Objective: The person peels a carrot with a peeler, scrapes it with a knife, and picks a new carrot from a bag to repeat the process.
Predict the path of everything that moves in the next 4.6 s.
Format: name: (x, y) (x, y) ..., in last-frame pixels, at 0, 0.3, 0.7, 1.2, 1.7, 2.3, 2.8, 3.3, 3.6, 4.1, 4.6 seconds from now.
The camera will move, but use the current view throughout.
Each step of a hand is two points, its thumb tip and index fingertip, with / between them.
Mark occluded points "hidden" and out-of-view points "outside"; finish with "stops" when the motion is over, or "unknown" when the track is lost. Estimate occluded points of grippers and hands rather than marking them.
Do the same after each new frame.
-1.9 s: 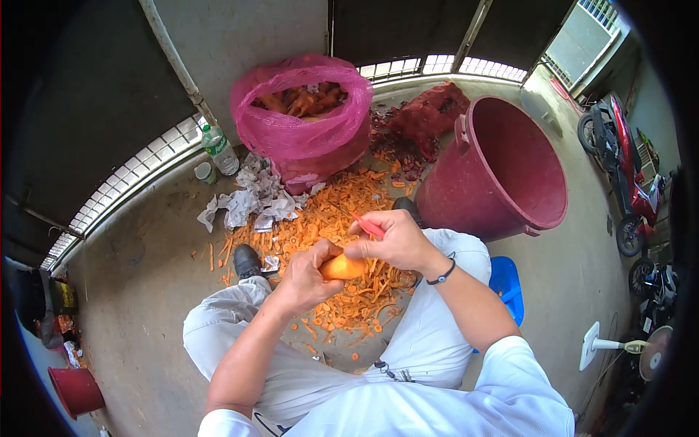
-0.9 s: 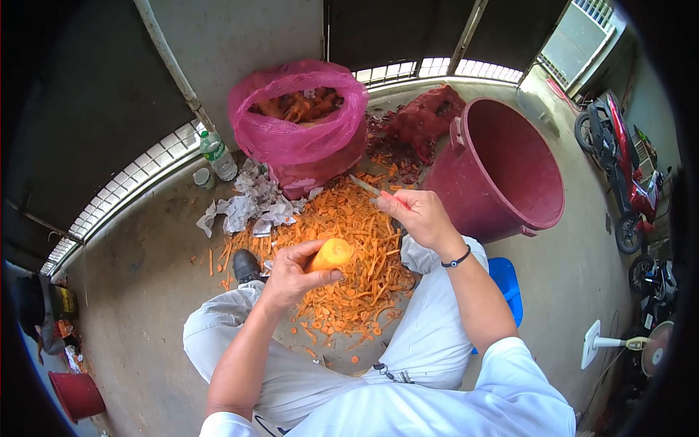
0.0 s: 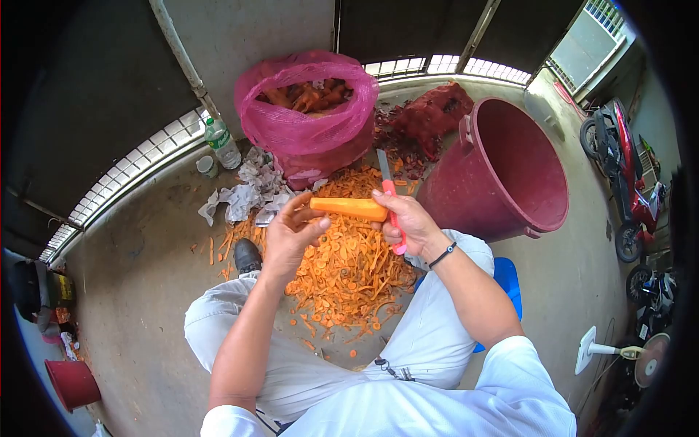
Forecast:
peeled carrot with trimmed ends: (349, 208) (340, 212) (332, 217) (331, 217) (353, 242) (353, 238) (365, 204) (357, 200) (461, 142) (524, 139) hidden
knife with red handle: (390, 197) (379, 203) (364, 219) (380, 200) (409, 172) (392, 181) (417, 171) (413, 181) (494, 163) (558, 162) (519, 174)
left hand: (321, 209)/(317, 204) (317, 202)/(315, 192) (314, 197)/(323, 190) (314, 192)/(327, 194) (356, 216)/(364, 227) (351, 213)/(360, 218) (330, 198)/(342, 200) (299, 183)/(299, 194) (275, 175)/(282, 186) (300, 190)/(295, 186) (302, 191)/(299, 190)
right hand: (377, 192)/(374, 206) (368, 201)/(357, 218) (347, 239)/(342, 234) (355, 220)/(356, 217) (388, 180)/(389, 183) (368, 201)/(370, 202) (392, 179)/(397, 185) (389, 195)/(384, 200) (485, 156)/(470, 159) (543, 151)/(537, 154) (514, 185)/(518, 189)

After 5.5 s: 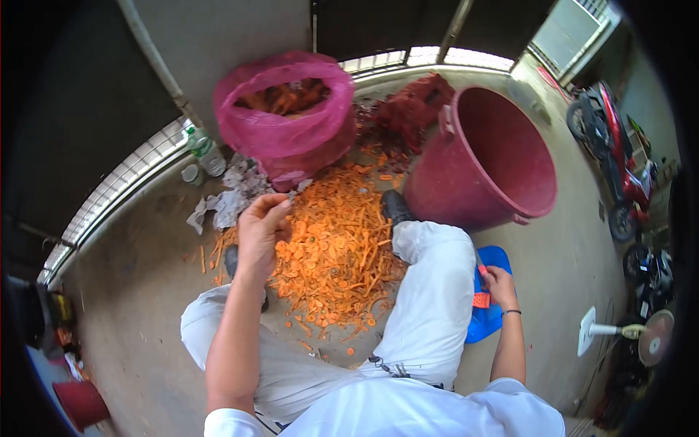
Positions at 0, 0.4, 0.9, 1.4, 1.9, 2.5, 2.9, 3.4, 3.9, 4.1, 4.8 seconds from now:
orange plastic peeler: (481, 299) (456, 270) (387, 194) (286, 192) (294, 197) (298, 197) (300, 198) (289, 193) (284, 190) (286, 191) (349, 162)
whole tapered carrot: hidden hidden hidden hidden hidden hidden (308, 96) (296, 93) (299, 203) (302, 206) (293, 206)
left hand: (287, 203)/(285, 199) (288, 201)/(285, 199) (334, 226)/(330, 212) (301, 202)/(303, 201) (311, 210)/(314, 204) (315, 212)/(318, 205) (318, 212)/(321, 205) (309, 205)/(312, 199) (301, 198)/(306, 187) (305, 200)/(310, 187) (290, 200)/(275, 175)
right hand: (485, 274)/(487, 270) (470, 308)/(471, 293) (370, 193)/(383, 170) (299, 97)/(299, 97) (297, 116)/(309, 113) (296, 128)/(307, 114) (298, 107)/(305, 101) (301, 106)/(305, 91) (313, 199)/(289, 183) (318, 200)/(300, 180) (350, 153)/(339, 156)

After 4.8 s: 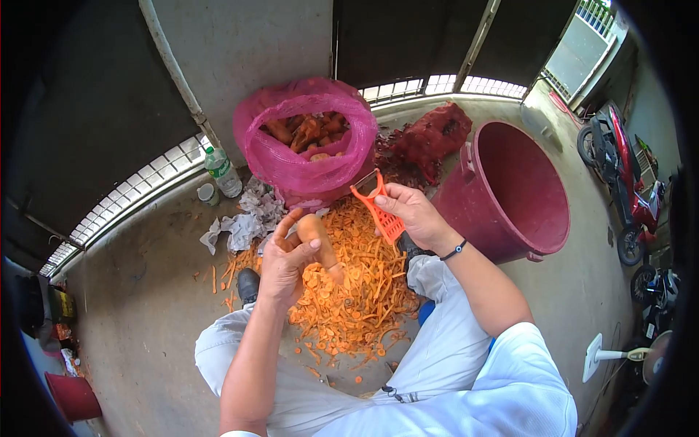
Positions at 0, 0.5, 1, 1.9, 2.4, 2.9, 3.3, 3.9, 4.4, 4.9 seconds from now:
orange plastic peeler: (380, 209) (359, 229) (375, 196) (342, 261) (342, 264) (373, 222) (356, 246) (394, 198) (345, 268) (400, 195)
whole tapered carrot: (320, 246) (330, 249) (307, 247) (317, 260) (325, 263) (333, 280) (317, 265) (335, 277) (329, 266) (330, 274)
left hand: (318, 242)/(302, 212) (304, 233)/(322, 228) (294, 233)/(315, 229) (307, 242)/(322, 244) (313, 243)/(327, 247) (326, 255)/(338, 266) (304, 247)/(323, 252) (326, 253)/(341, 260) (319, 250)/(334, 253) (325, 256)/(341, 262)
right hand: (379, 197)/(367, 198) (357, 215)/(345, 220) (383, 196)/(376, 180) (347, 261)/(345, 245) (351, 264)/(345, 252) (377, 218)/(374, 208) (360, 246)/(361, 231) (403, 191)/(404, 180) (351, 265)/(349, 249) (407, 190)/(411, 180)

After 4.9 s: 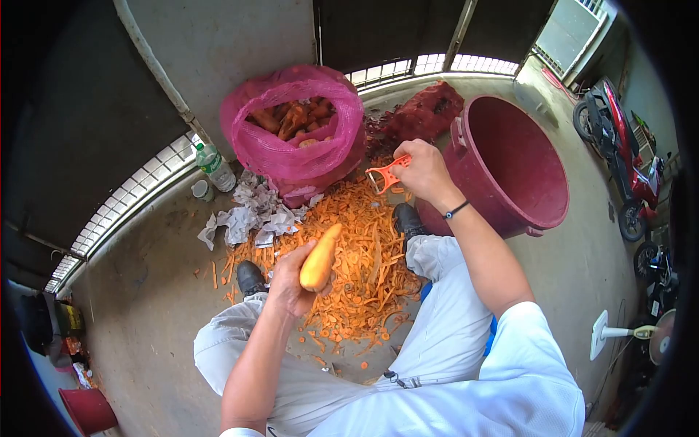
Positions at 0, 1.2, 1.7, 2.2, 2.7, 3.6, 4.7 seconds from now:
orange plastic peeler: (389, 174) (364, 200) (333, 249) (377, 184) (332, 246) (343, 228) (337, 239)
right hand: (396, 168)/(399, 157) (370, 195)/(372, 183) (341, 243)/(339, 228) (379, 185)/(378, 176) (338, 245)/(336, 229) (348, 229)/(349, 214) (342, 237)/(344, 222)

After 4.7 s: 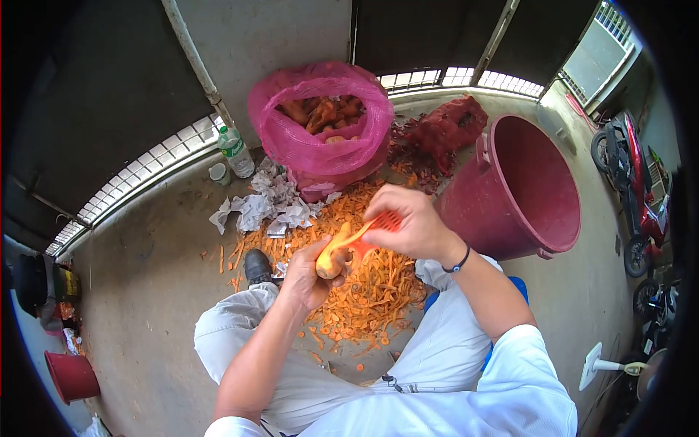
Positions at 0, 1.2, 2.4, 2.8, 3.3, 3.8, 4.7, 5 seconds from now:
orange plastic peeler: (364, 236) (354, 248) (362, 241) (391, 197) (357, 248) (375, 218) (409, 180) (384, 205)
whole tapered carrot: (333, 251) (338, 249) (344, 252) (335, 250) (341, 250) (332, 251) (348, 261) (335, 251)
left hand: (326, 235)/(342, 239) (329, 234)/(341, 243) (332, 234)/(346, 241) (327, 233)/(342, 241) (330, 233)/(343, 238) (324, 234)/(340, 237) (341, 239)/(357, 242) (321, 231)/(342, 236)
right hand: (369, 235)/(372, 220) (360, 245)/(363, 230) (366, 242)/(369, 226) (396, 193)/(401, 183) (365, 242)/(366, 229) (381, 217)/(385, 204) (418, 177)/(422, 168) (387, 203)/(392, 191)

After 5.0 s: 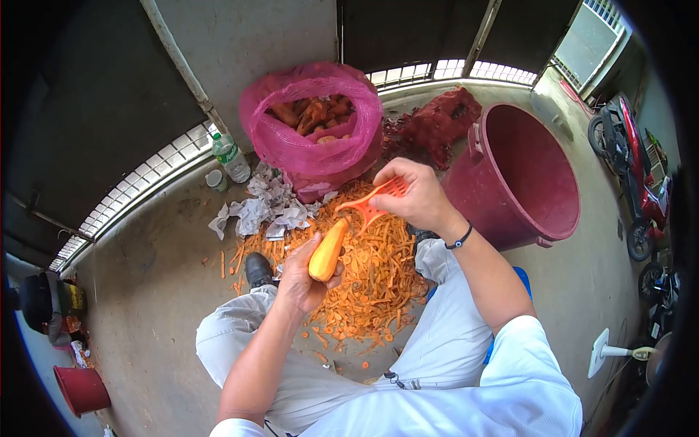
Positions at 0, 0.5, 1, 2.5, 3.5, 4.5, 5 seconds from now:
orange plastic peeler: (372, 202) (374, 200) (362, 223) (374, 211) (364, 227) (383, 194) (365, 220)
whole tapered carrot: (328, 250) (329, 250) (337, 261) (336, 259) (337, 266) (339, 261) (331, 263)
left hand: (312, 231)/(334, 235) (313, 232)/(333, 237) (327, 241)/(342, 243) (327, 243)/(343, 244) (330, 246)/(343, 250) (331, 250)/(340, 246) (321, 255)/(332, 242)
right hand: (376, 200)/(381, 187) (381, 197)/(385, 185) (371, 220)/(373, 205) (387, 201)/(389, 192) (372, 223)/(375, 208) (395, 187)/(396, 181) (372, 219)/(374, 206)

